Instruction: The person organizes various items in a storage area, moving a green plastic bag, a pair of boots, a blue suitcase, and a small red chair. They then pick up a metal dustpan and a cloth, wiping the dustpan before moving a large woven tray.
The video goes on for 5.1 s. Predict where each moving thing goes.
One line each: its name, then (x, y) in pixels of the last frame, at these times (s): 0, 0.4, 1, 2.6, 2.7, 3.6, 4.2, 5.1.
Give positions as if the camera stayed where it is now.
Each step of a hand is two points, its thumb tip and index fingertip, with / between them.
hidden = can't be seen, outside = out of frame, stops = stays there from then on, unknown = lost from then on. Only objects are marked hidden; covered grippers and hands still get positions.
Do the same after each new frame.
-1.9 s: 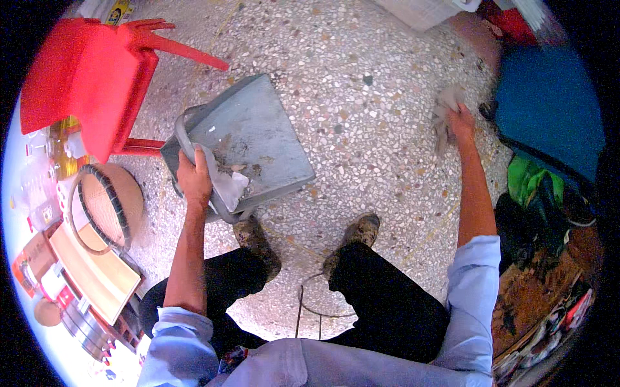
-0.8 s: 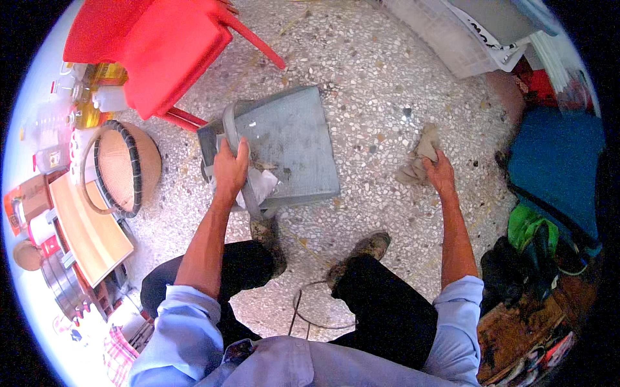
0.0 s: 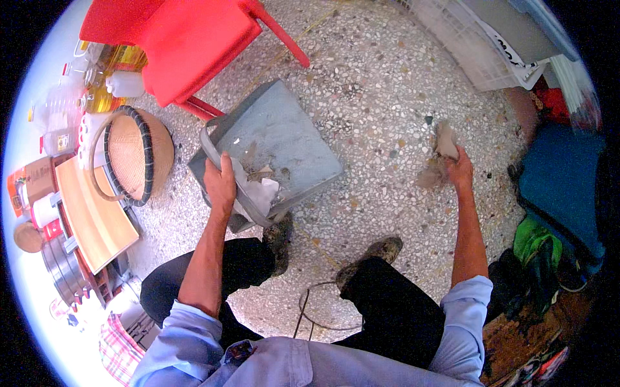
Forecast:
gray metal dustpan: (267, 155) (262, 154) (252, 151) (245, 162) (240, 165) (211, 213) (203, 236) (203, 236)
gray-brown cloth: (440, 155) (438, 124) (276, 172) (352, 275) (349, 277) (379, 247) (404, 218) (369, 233)
left hand: (225, 153)/(221, 157) (222, 151)/(218, 158) (223, 152)/(218, 159) (212, 148)/(210, 152) (205, 149)/(205, 154) (185, 221)/(189, 224) (222, 263)/(222, 255) (254, 326)/(253, 320)
right hand: (447, 158)/(455, 144) (441, 120)/(450, 108) (275, 154)/(270, 143) (376, 296)/(375, 271) (374, 296)/(373, 271) (401, 262)/(411, 230) (423, 227)/(430, 197) (371, 240)/(382, 195)

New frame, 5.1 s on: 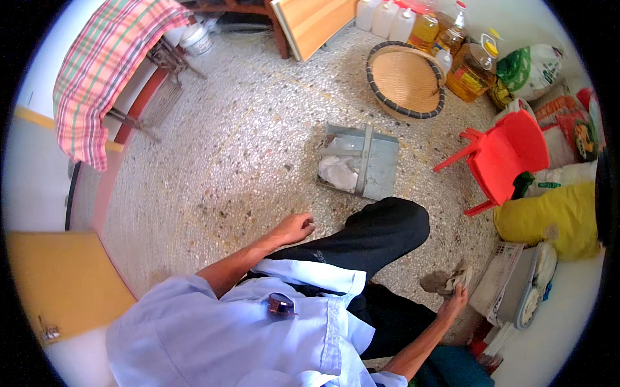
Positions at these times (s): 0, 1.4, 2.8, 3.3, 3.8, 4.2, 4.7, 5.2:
gray-brown cloth: (448, 281) (274, 312) hidden hidden hidden hidden hidden hidden
left hand: (314, 229)/(310, 223) (367, 209)/(363, 208) (397, 223)/(392, 224) (441, 227)/(435, 223) (441, 280)/(450, 273) (441, 296)/(452, 293) (453, 289)/(456, 279) (477, 217)/(467, 218)
right hand: (461, 282)/(463, 277) (271, 317)/(270, 315) (324, 341)/(324, 337) (332, 329)/(335, 324) (337, 326)/(337, 320) (344, 333)/(341, 331) (418, 375)/(418, 372) (466, 334)/(465, 331)

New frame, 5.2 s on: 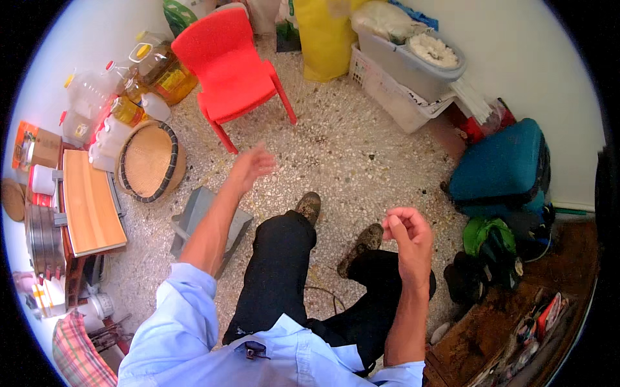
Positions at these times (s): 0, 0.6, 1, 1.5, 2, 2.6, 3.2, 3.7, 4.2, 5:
small red plastic chair: (231, 73) (232, 78) (239, 81) (335, 112) (398, 132) (394, 134) (446, 155) (448, 155) (452, 159) (457, 166)
left hand: (261, 144)/(267, 152) (236, 97)/(243, 105) (239, 111)/(243, 112) (301, 163)/(306, 159) (329, 164)/(329, 170) (334, 136)/(330, 132) (396, 179)/(387, 159) (401, 185)/(395, 166) (399, 185)/(395, 166) (404, 173)/(393, 165)
right hand: (394, 217)/(391, 214) (420, 229)/(417, 232) (425, 232)/(421, 234) (411, 243)/(408, 237) (435, 240)/(433, 233) (396, 199)/(384, 201) (444, 224)/(434, 222) (452, 224)/(443, 217) (445, 226)/(436, 221) (436, 224)/(425, 220)

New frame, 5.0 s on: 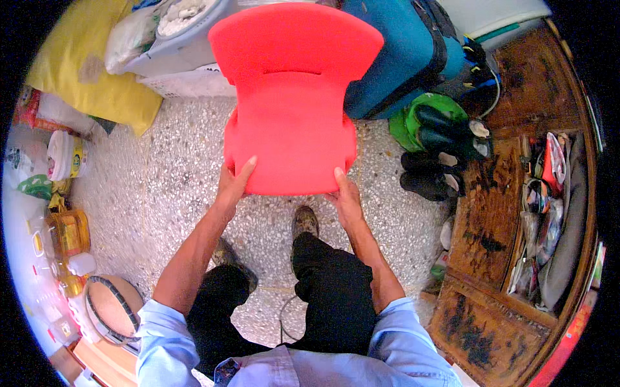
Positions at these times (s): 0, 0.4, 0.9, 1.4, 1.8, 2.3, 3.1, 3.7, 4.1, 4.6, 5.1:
small red plastic chair: (291, 108) (267, 116) (261, 118) (261, 120) (260, 120) (257, 121) (253, 124) (198, 154) (199, 156) (195, 156) (193, 155)
blue suitcase: (399, 53) (399, 53) (399, 53) (391, 52) (390, 57) (388, 59) (385, 55) (390, 59) (388, 53) (379, 56) (372, 57)
left hand: (255, 159)/(246, 155) (240, 176)/(228, 171) (229, 173)/(218, 172) (230, 176)/(217, 175) (230, 174)/(217, 173) (228, 173)/(216, 173) (222, 178)/(215, 174) (167, 200)/(170, 198) (115, 97)/(96, 95) (176, 54)/(166, 63) (174, 56)/(163, 65)
right hand: (341, 170)/(328, 171) (324, 176)/(315, 176) (426, 101)/(437, 99) (415, 35)/(441, 28) (412, 50)/(440, 39) (401, 33)/(421, 22) (413, 33)/(422, 22) (421, 34)/(430, 24) (418, 31)/(430, 23) (379, 22)/(416, 9) (385, 49)/(402, 16)

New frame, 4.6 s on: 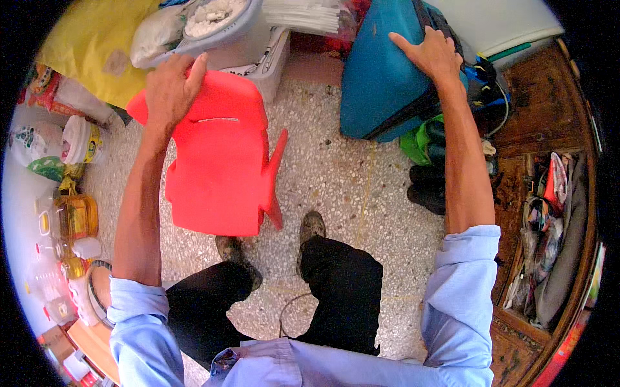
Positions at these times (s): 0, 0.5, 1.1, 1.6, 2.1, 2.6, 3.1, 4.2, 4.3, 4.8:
small red plastic chair: (215, 155) (214, 153) (216, 151) (216, 153) (217, 152) (217, 152) (215, 151) (259, 164) stops
blue suitcase: (392, 72) (386, 73) (364, 75) (368, 75) (368, 74) (354, 69) (360, 67) (364, 66) (363, 64) (377, 66)
left hand: (203, 58)/(192, 65) (201, 59)/(190, 66) (201, 58)/(192, 63) (198, 57)/(188, 62) (197, 58)/(186, 64) (196, 58)/(187, 63) (197, 58)/(187, 64) (324, 45)/(326, 3) (326, 44)/outside (353, 47)/(351, 2)
right hand: (394, 39)/(430, 27) (398, 66)/(416, 33) (391, 88)/(404, 36) (407, 74)/(413, 29) (408, 75)/(413, 28) (396, 67)/(394, 23) (409, 63)/(405, 20) (400, 65)/(403, 22) (400, 64)/(402, 22) (421, 65)/(440, 28)

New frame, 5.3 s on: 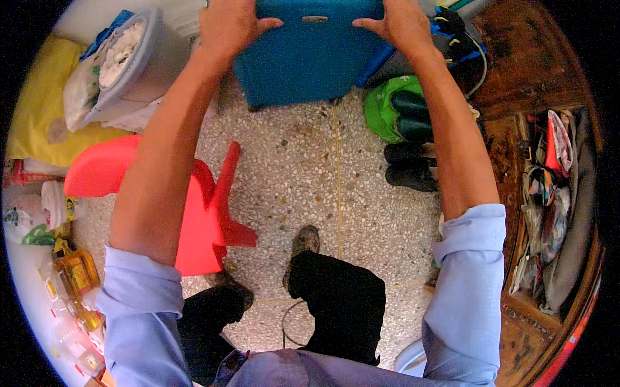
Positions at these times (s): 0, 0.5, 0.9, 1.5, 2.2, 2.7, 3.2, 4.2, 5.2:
blue suitcase: (305, 44) (299, 41) (305, 43) (302, 45) (296, 15) (304, 6) outside outside (308, 3)
left hand: (270, 18)/outside (266, 15)/outside (265, 17)/outside (265, 22)/outside (275, 13)/outside outside/(210, 8) outside/(206, 6) (241, 1)/(211, 10) outside/(218, 22)
right hand: (366, 20)/outside (363, 17)/outside (361, 19)/outside (359, 21)/outside (358, 28)/outside (363, 13)/outside outside outside/(392, 2) outside/(381, 1)

